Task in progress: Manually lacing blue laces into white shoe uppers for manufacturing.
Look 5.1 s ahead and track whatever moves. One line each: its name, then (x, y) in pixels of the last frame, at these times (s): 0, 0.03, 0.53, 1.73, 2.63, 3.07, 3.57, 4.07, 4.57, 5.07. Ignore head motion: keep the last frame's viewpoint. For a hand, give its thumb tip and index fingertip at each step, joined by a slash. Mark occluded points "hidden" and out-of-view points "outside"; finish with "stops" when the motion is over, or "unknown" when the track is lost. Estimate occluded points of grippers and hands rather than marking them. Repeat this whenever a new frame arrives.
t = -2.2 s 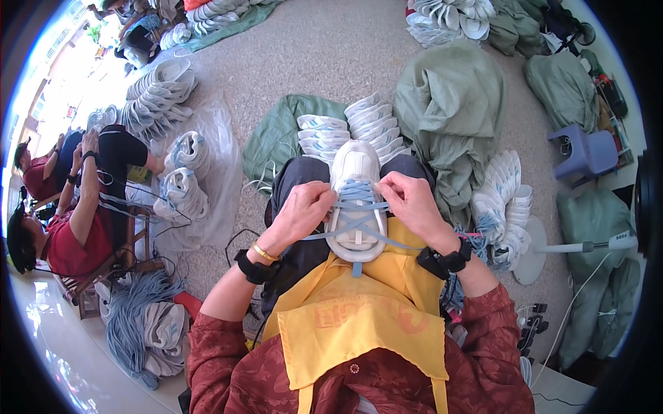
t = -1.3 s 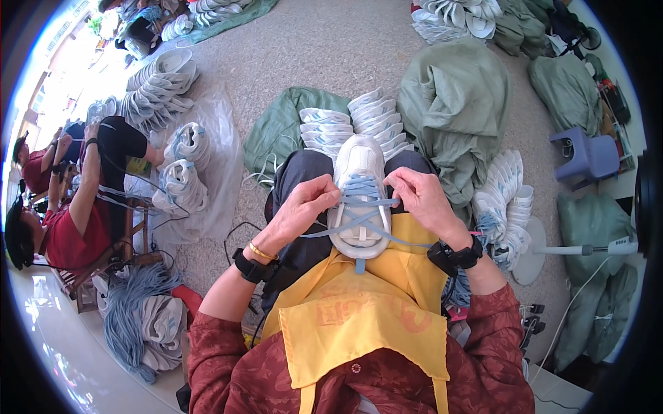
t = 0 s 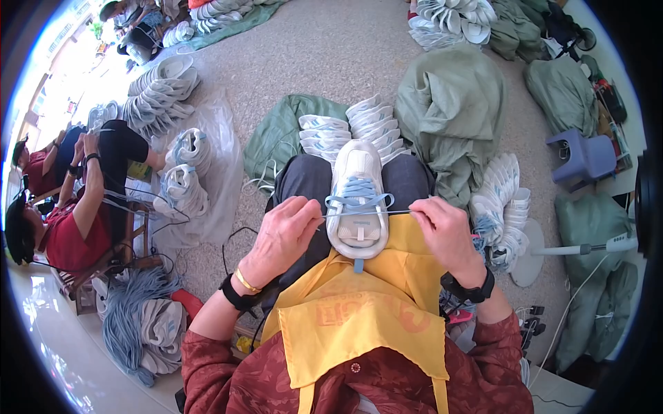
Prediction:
left hand: (317, 220)/(312, 218) (315, 219)/(310, 217) (266, 233)/(261, 230) (322, 209)/(316, 211) (325, 211)/(321, 211) (330, 215)/(323, 215) (335, 212)/(326, 211) (336, 211)/(329, 209) (342, 220)/(332, 213) (339, 219)/(329, 211)
right hand: (416, 215)/(417, 210) (419, 214)/(419, 209) (449, 223)/(449, 220) (393, 209)/(391, 205) (391, 211)/(390, 209) (393, 210)/(396, 206) (384, 225)/(390, 212) (389, 221)/(391, 210) (387, 222)/(385, 215) (349, 225)/(353, 218)

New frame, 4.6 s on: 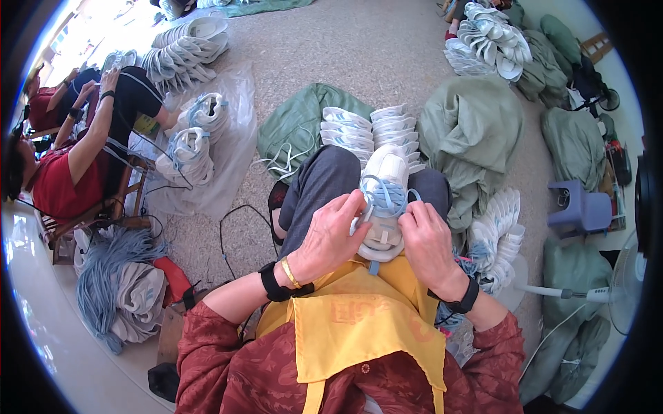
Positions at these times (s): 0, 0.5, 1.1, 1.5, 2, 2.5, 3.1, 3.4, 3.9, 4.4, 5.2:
white shoe upper: (383, 201) (383, 199) (382, 201) (383, 202) (383, 201) (347, 180) (351, 162) (360, 167) (371, 186) (386, 195) hidden
light blue shoelace: (385, 196) (383, 195) (384, 201) (383, 203) (383, 198) (326, 168) (330, 134) (337, 148) (359, 172) (386, 190) hidden
white shoe upper: hidden hidden hidden hidden hidden (392, 197) (404, 198) (473, 181) (545, 183) (461, 187) (387, 199)
left hand: (365, 219)/(359, 210) (361, 217)/(355, 208) (357, 214)/(352, 206) (361, 218)/(353, 206) (366, 265)/(366, 250) (338, 235)/(323, 215) (350, 214)/(327, 191) (351, 219)/(336, 197) (354, 239)/(353, 223) (374, 252)/(381, 235) (356, 223)/(360, 208)
right hand: (406, 229)/(406, 222) (371, 225)/(376, 219) (395, 253)/(399, 251) (400, 249)/(411, 246) (404, 223)/(411, 221) (390, 248)/(394, 237) (429, 227)/(433, 215) (526, 198)/(513, 193) (565, 222)/(557, 214) (486, 220)/(486, 207) (390, 249)/(405, 241)

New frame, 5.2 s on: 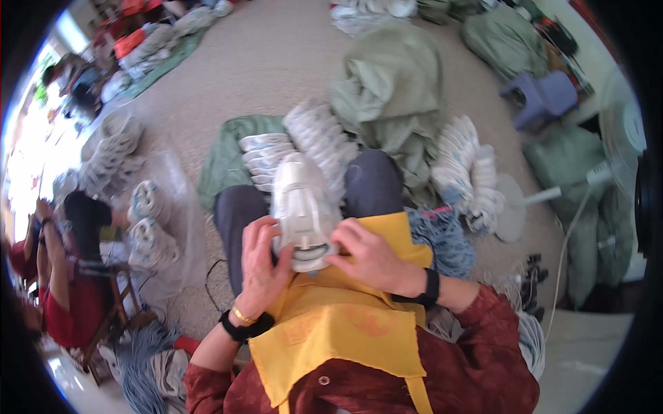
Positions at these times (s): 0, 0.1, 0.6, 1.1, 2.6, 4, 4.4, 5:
light blue shoelace: hidden hidden hidden (412, 228) (398, 181) (373, 219) (387, 224) (316, 248)
left hand: (287, 247)/(281, 233) (283, 251)/(277, 240) (282, 258)/(274, 250) (282, 258)/(274, 250) (282, 254)/(270, 245) (267, 248)/(262, 267) (268, 248)/(269, 264) (316, 257)/(307, 257)
right hand: (330, 256)/(339, 243) (326, 263)/(335, 248) (366, 237)/(369, 232) (408, 230)/(410, 228) (397, 184)/(393, 185) (479, 174)/(476, 173) (503, 186)/(505, 184) (324, 249)/(313, 238)

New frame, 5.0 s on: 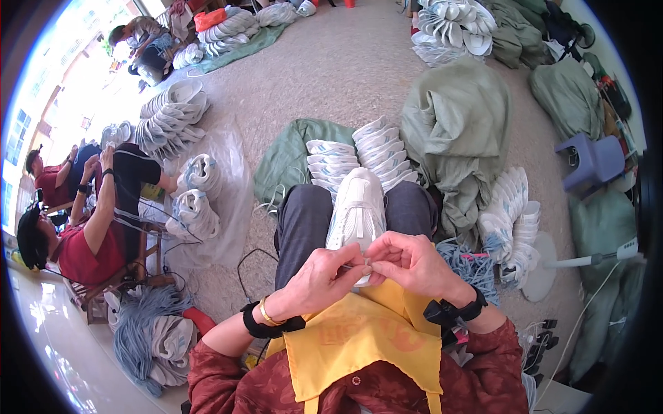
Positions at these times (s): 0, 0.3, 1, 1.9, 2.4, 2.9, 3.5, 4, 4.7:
light blue shoelace: (367, 262) (361, 242) (369, 232) (364, 223) (361, 220) stops
left hand: (364, 270)/(355, 268) (350, 244)/(339, 241) (347, 255)/(335, 248) (352, 236)/(335, 233) (349, 231)/(337, 230) (338, 215)/(333, 211) (300, 223)/(294, 219) (293, 222)/(291, 221) (285, 230)/(282, 225)
right hand: (374, 264)/(366, 252) (372, 240)/(374, 236) (373, 230)/(379, 229) (371, 222)/(373, 224) (367, 222)/(369, 219) (375, 224)/(379, 216) (395, 222)/(392, 212) (398, 225)/(397, 219) (424, 232)/(424, 227)

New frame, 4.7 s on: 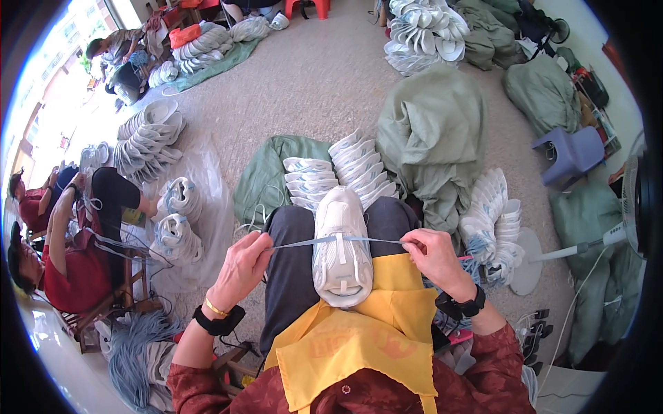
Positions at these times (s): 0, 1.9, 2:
left hand: (270, 253)/(266, 249) (65, 247)/(62, 243) (65, 249)/(62, 245)
right hand: (407, 244)/(406, 239) (558, 242)/(555, 237) (560, 242)/(557, 237)

